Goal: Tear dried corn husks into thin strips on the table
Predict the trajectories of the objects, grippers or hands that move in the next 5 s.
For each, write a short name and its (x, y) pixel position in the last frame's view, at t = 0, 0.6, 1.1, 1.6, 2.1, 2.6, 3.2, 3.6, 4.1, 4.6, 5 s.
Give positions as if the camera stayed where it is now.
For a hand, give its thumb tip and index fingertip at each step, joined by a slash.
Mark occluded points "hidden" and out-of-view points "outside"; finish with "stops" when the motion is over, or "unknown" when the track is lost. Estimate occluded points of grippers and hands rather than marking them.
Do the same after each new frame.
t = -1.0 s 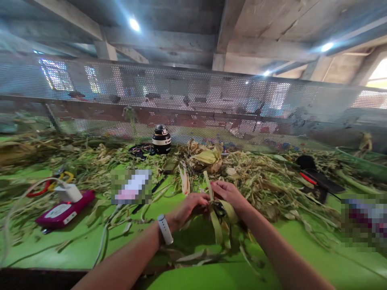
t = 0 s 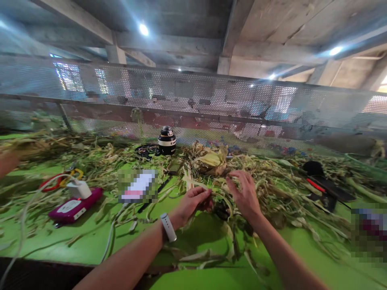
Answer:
pale green corn husk strips: (213, 193) (209, 192) (206, 188) (204, 194) (209, 188) (214, 190) (210, 187) (207, 190) (207, 188) (210, 191) (218, 195)
left hand: (212, 191)/(210, 198) (209, 187)/(207, 191) (210, 187)/(212, 183) (207, 183)/(210, 183) (215, 192)/(209, 198) (218, 195)/(210, 203) (208, 187)/(212, 192) (210, 187)/(207, 194) (207, 187)/(209, 191) (222, 207)/(216, 209) (221, 203)/(214, 211)
right hand: (229, 180)/(228, 180) (215, 194)/(219, 202) (205, 204)/(208, 209) (201, 211)/(210, 219) (216, 188)/(214, 193) (217, 187)/(218, 195) (218, 187)/(216, 196) (211, 193)/(212, 202) (214, 192)/(217, 203) (212, 191)/(210, 189) (218, 186)/(218, 189)

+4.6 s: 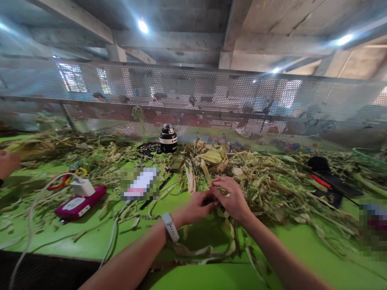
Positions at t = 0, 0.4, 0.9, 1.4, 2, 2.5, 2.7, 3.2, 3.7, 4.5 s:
pale green corn husk strips: (211, 188) (219, 192) (217, 190) (214, 189) (206, 191) (206, 189) (205, 187) (208, 187) (202, 176) (202, 182)
left hand: (223, 204)/(218, 206) (223, 201)/(216, 208) (216, 193)/(217, 203) (217, 195)/(215, 201) (211, 186)/(212, 191) (209, 184)/(209, 187) (208, 183)/(208, 187) (210, 184)/(205, 190) (202, 175)/(201, 176) (204, 188)/(208, 179)
right hand: (213, 188)/(211, 187) (220, 183)/(220, 187) (222, 180)/(221, 193) (219, 183)/(225, 195) (203, 205)/(209, 214) (215, 193)/(214, 189) (214, 190)/(216, 202) (213, 193)/(218, 203) (228, 179)/(229, 184) (212, 195)/(211, 196)

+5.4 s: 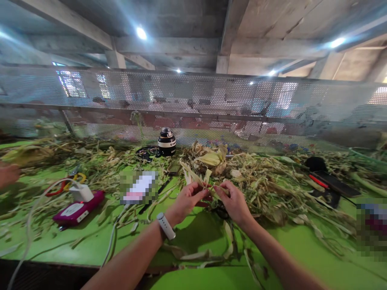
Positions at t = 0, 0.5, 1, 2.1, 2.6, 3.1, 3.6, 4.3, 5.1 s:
pale green corn husk strips: (206, 184) (197, 181) (212, 186) (203, 184) (202, 186) (210, 188) (210, 190) (202, 193) (207, 195)
left hand: (211, 191)/(211, 188) (202, 185)/(201, 186) (209, 198)/(209, 202) (203, 184)/(199, 180) (199, 184)/(198, 180) (210, 191)/(211, 190) (210, 194)/(210, 190) (201, 182)/(197, 184) (207, 189)/(200, 186)
right hand: (216, 187)/(218, 193) (210, 198)/(210, 200) (217, 188)/(217, 191) (212, 191)/(216, 175) (208, 202)/(206, 205) (218, 187)/(217, 188) (217, 186)/(218, 191) (215, 202)/(207, 183) (213, 192)/(211, 199)

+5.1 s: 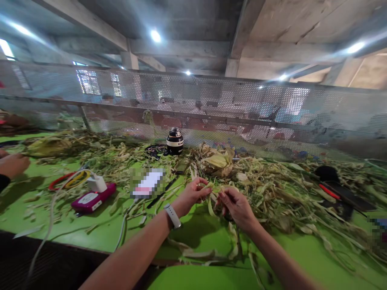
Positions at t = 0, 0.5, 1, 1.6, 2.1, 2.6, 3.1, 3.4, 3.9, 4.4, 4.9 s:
left hand: (213, 189)/(207, 186) (217, 195)/(207, 192) (219, 197)/(210, 192) (215, 195)/(209, 191) (216, 197)/(211, 194) (220, 202)/(212, 197) (218, 199)/(212, 193) (219, 200)/(215, 197) (219, 203)/(216, 199) (215, 195)/(212, 192) (218, 199)/(216, 197)
right hand: (219, 193)/(217, 200) (218, 198)/(222, 206) (219, 198)/(224, 206) (219, 192)/(220, 198) (219, 196)/(223, 202) (220, 201)/(223, 205) (220, 195)/(222, 205) (220, 193)/(221, 198) (219, 194)/(219, 200) (222, 196)/(222, 193) (220, 198)/(219, 200)

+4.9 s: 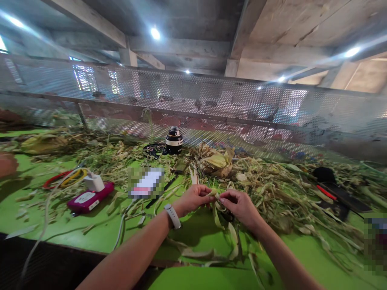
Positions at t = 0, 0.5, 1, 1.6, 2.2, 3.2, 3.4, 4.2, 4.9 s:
pale green corn husk strips: (216, 199) (216, 200) (225, 216) (225, 215) (217, 196) (212, 186) (209, 185) (208, 195) (213, 191)
left hand: (218, 199)/(216, 198) (220, 205)/(219, 204) (227, 226)/(224, 231) (227, 219)/(221, 224) (219, 194)/(218, 203) (217, 189)/(215, 194) (216, 187)/(218, 185) (215, 187)/(217, 188) (225, 204)/(222, 203)
right hand: (220, 199)/(219, 200) (220, 195)/(221, 195) (218, 192)/(221, 199) (230, 181)/(228, 184) (220, 190)/(223, 197) (230, 186)/(228, 183) (222, 195)/(220, 197) (205, 216)/(211, 224) (216, 190)/(213, 194)

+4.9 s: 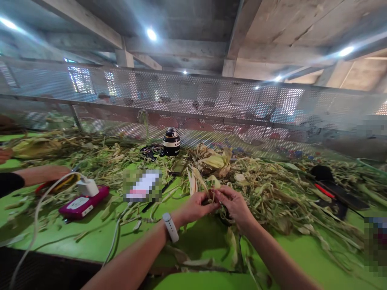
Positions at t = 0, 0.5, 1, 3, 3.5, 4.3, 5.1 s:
pale green corn husk strips: (210, 193) (216, 198) (221, 198) (214, 197) (217, 200) (207, 186) (207, 197)
left hand: (223, 206)/(221, 205) (224, 212)/(224, 215) (222, 206)/(218, 217) (215, 193)/(215, 200) (218, 197)/(217, 205) (213, 188)/(214, 187) (210, 185)/(210, 185)
right hand: (214, 192)/(211, 196) (219, 193)/(215, 190) (220, 192)/(219, 191) unknown

